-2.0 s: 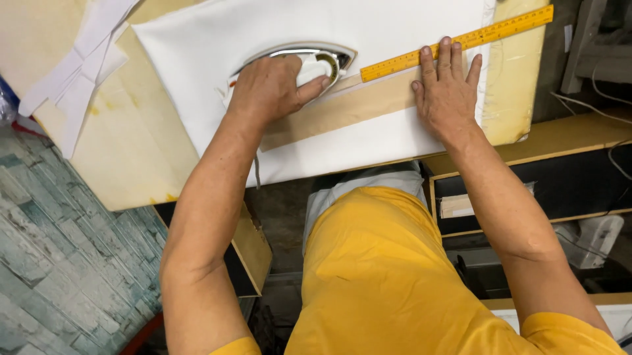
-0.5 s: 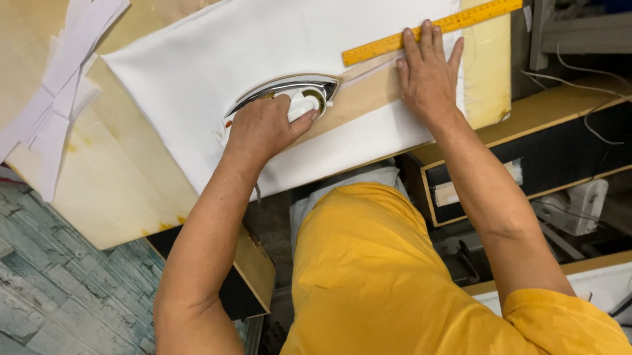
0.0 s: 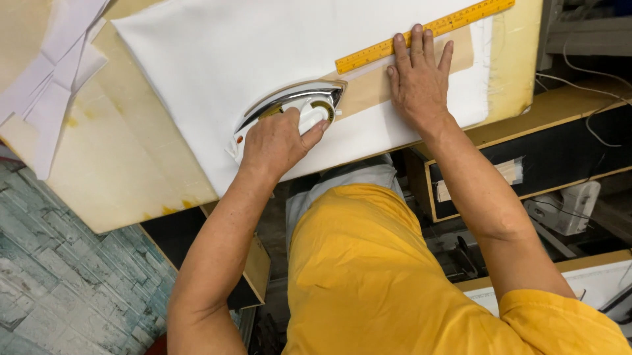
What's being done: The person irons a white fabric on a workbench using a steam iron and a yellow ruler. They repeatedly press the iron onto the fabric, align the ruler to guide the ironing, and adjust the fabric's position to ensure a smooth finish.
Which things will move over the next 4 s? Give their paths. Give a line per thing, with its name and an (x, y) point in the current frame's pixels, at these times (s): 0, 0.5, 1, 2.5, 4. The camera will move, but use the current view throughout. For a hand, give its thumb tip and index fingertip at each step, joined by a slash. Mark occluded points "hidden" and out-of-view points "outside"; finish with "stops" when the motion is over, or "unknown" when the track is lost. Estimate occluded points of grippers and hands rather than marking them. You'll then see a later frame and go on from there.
white and chrome iron: (286, 116) (223, 111) (259, 84) (292, 77) (212, 142)
yellow ruler: (426, 34) (427, 36) (425, 36) (436, 27) (389, 55)
left hand: (324, 125)/(291, 134) (254, 110)/(219, 124) (288, 84)/(249, 97) (326, 85)/(287, 91) (237, 144)/(209, 158)
right hand: (390, 67)/(397, 34) (388, 69)/(395, 32) (388, 69)/(395, 34) (417, 54)/(425, 20) (358, 88)/(361, 55)

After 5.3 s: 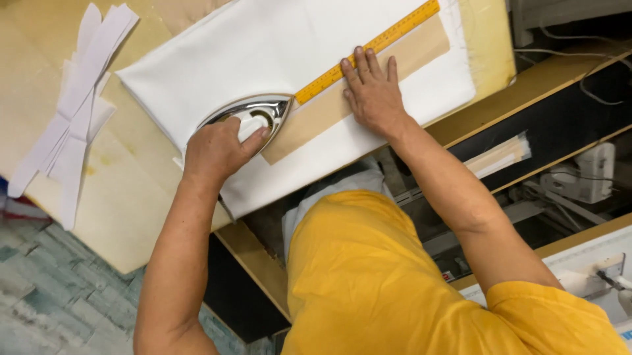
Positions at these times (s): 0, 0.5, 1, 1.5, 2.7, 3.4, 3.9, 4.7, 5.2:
white and chrome iron: (240, 126) (239, 124) (232, 130) (234, 139) (151, 218) (81, 213) (91, 226) (95, 230) (95, 230)
yellow ruler: (367, 52) (356, 57) (365, 52) (359, 54) (298, 97) (301, 101) (293, 104) (299, 95) (300, 97)
left hand: (263, 130)/(232, 142) (264, 127)/(237, 143) (266, 130)/(239, 144) (273, 142)/(243, 152) (188, 231)/(166, 234) (103, 239)/(76, 240) (119, 245)/(124, 244) (210, 240)/(204, 233) (268, 151)/(250, 130)
right hand: (344, 89)/(342, 57) (347, 90)/(343, 58) (353, 80)/(351, 51) (343, 76)/(346, 49) (278, 133)/(273, 105) (282, 138)/(277, 108) (272, 138)/(272, 108) (279, 134)/(276, 104) (278, 133)/(275, 103)

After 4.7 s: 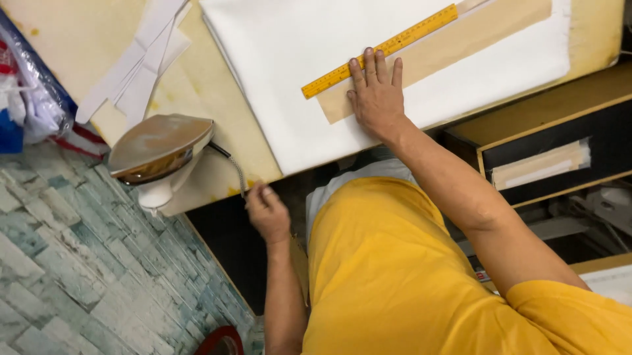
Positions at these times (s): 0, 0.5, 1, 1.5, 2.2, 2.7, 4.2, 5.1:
yellow ruler: (380, 51) (385, 52) (381, 54) (388, 49) (425, 92) outside outside outside
beige fabric strip: (434, 54) (434, 54) (434, 54) (434, 54) (434, 54) (435, 48) (430, 4) (397, 37)
left hand: (263, 191)/(258, 183) (336, 108)/(324, 82) (333, 112)/(324, 84) (336, 113)/(326, 86) (338, 116)/(326, 100) (333, 97)/(327, 92) (341, 79)/(341, 87) (331, 84)/(329, 82)
right hand: (348, 93)/(352, 60) (349, 91)/(352, 59) (349, 94)/(351, 63) (357, 96)/(352, 64) (401, 103)/(397, 95) (585, 7)/(585, 4) outside (385, 110)/(383, 90)

